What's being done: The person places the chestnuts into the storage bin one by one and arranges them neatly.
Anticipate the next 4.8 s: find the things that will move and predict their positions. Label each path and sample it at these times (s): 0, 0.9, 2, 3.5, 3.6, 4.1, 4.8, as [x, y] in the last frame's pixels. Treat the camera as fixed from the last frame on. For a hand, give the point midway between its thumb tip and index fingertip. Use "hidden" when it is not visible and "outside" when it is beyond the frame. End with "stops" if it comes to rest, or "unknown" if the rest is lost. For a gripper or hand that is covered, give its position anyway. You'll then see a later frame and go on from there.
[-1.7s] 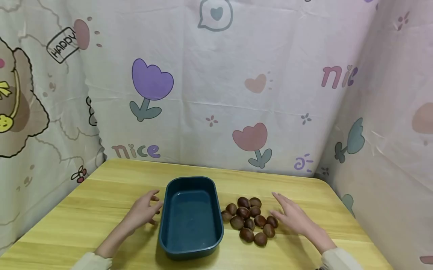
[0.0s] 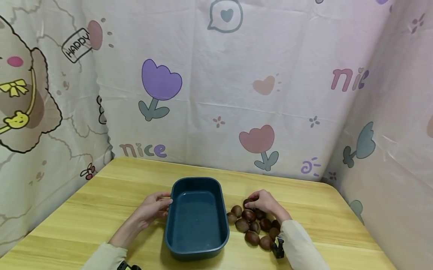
dark brown chestnut: [248, 203] [245, 197] [219, 174] [185, 197] stops
right hand: [243, 206] [239, 196] [213, 174] [178, 197] [178, 197] [177, 198] [177, 183]

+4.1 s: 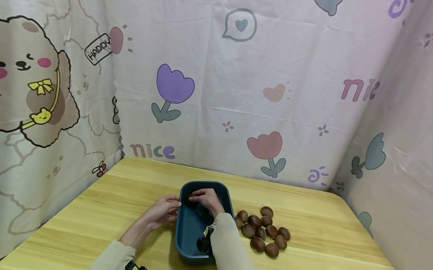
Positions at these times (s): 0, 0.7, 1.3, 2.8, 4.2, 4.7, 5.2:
brown chestnut: [267, 212] [267, 212] hidden [267, 211] [264, 205] [256, 193] [241, 179]
right hand: [185, 199] [186, 184] [204, 175] [264, 210] [260, 206] [251, 193] [235, 179]

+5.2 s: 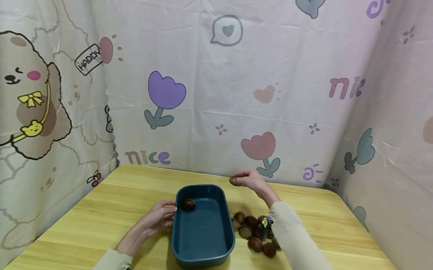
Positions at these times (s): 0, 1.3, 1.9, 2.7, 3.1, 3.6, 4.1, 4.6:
brown chestnut: [235, 181] [200, 191] [200, 199] [200, 202] stops
right hand: [229, 181] [193, 192] [195, 198] [195, 200] [191, 186] [203, 181] [225, 194] [244, 212]

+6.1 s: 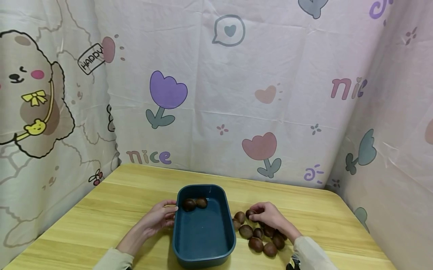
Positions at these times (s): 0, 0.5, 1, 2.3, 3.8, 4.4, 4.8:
dark brown chestnut: [252, 214] [249, 209] [241, 200] [209, 193] [211, 200] [214, 203] [214, 203]
right hand: [246, 216] [244, 209] [235, 200] [203, 195] [206, 198] [208, 182] [225, 191]

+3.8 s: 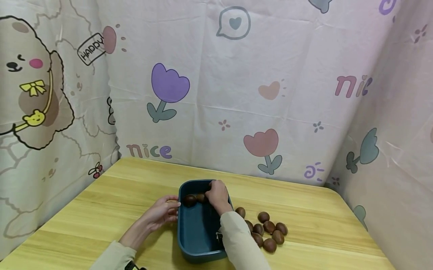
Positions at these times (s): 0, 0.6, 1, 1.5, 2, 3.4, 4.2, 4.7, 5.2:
brown chestnut: [240, 212] [240, 212] [240, 212] [240, 212] [240, 213] [227, 178] [192, 192] [189, 203] [187, 207]
right hand: [207, 194] [209, 178] [226, 187] [238, 209] [236, 215] [222, 180] [185, 194] [181, 205] [179, 209]

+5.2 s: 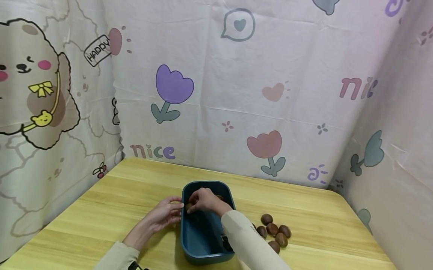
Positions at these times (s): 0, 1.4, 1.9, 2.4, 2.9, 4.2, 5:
light brown chestnut: [241, 221] [241, 221] [241, 221] [241, 221] [242, 220] [244, 205] [218, 197]
right hand: [182, 210] [190, 190] [215, 190] [236, 210] [234, 225] [237, 207] [210, 200]

